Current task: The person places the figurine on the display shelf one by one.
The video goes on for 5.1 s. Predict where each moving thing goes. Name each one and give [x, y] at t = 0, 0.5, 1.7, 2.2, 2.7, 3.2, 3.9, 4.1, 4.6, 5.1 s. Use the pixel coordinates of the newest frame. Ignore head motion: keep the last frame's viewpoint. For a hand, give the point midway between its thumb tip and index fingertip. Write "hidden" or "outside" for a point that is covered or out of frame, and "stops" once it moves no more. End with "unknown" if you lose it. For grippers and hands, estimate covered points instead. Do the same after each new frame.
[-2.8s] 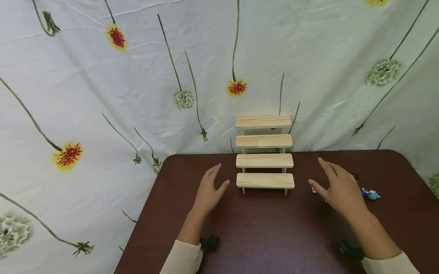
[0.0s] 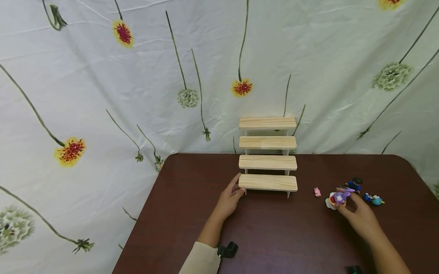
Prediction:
purple and orange figurine with white base: [338, 199] [340, 202] [332, 195] [325, 191] [316, 188] [304, 186] [289, 184] [284, 183] [277, 181] [270, 179]
right hand: [325, 195] [331, 199] [324, 193] [315, 188] [306, 185] [294, 184] [278, 181] [273, 180] [266, 179] [258, 176]

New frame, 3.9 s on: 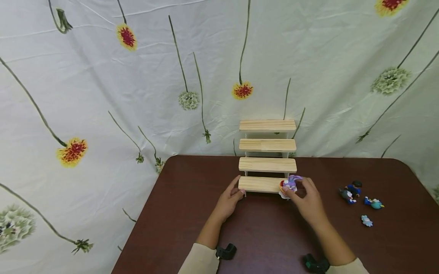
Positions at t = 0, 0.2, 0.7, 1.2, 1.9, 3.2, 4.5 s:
purple and orange figurine with white base: [289, 186] [284, 185] [277, 184] [270, 182] [260, 179] [256, 178] [256, 179]
right hand: [278, 183] [273, 182] [266, 181] [258, 179] [248, 179] [244, 177] [258, 178]

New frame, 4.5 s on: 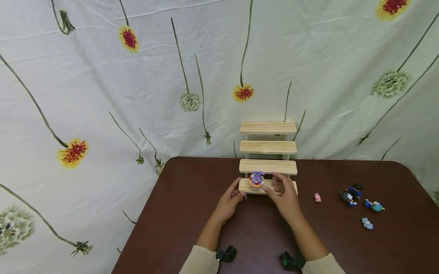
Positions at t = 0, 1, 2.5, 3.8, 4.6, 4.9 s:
right hand: [259, 179] [279, 181] [306, 189] [307, 196] stops

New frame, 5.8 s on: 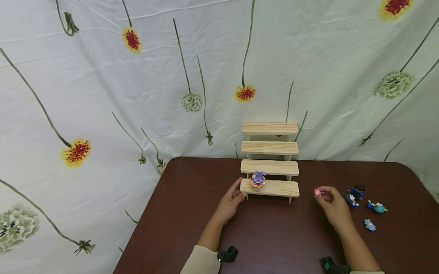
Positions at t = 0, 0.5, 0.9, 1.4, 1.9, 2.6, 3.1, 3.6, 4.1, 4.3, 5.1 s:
small pink figurine: [318, 193] [308, 191] [302, 191] [292, 190] [287, 190] [280, 188] [275, 187] stops
right hand: [307, 191] [297, 189] [291, 189] [282, 190] [277, 189] [270, 188] [266, 186] [265, 187] [265, 187] [265, 187] [270, 184]

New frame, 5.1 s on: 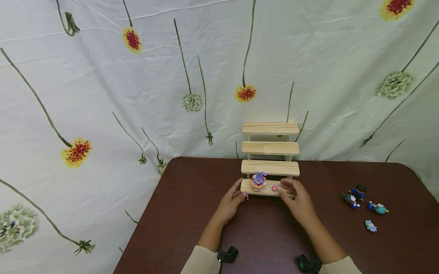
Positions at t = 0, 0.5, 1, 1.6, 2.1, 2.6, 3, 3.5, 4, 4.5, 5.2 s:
right hand: [270, 185] [277, 185] [290, 185] [305, 189] [317, 191] [329, 195] [340, 200] [356, 210] [364, 219] [362, 221] [360, 220]

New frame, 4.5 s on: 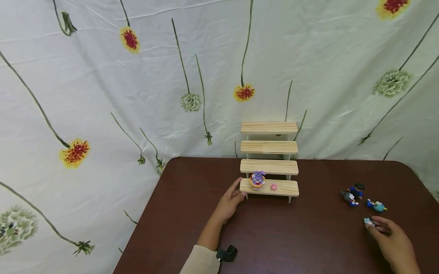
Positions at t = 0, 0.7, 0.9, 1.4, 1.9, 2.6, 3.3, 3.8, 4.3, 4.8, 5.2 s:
small light blue figurine: [369, 223] [369, 222] [370, 222] [372, 220] [370, 217] [360, 213] [346, 204] [329, 199] [317, 194] [305, 192] [296, 193]
right hand: [360, 219] [359, 218] [359, 218] [362, 217] [359, 212] [349, 207] [334, 200] [317, 195] [307, 192] [296, 190] [287, 191]

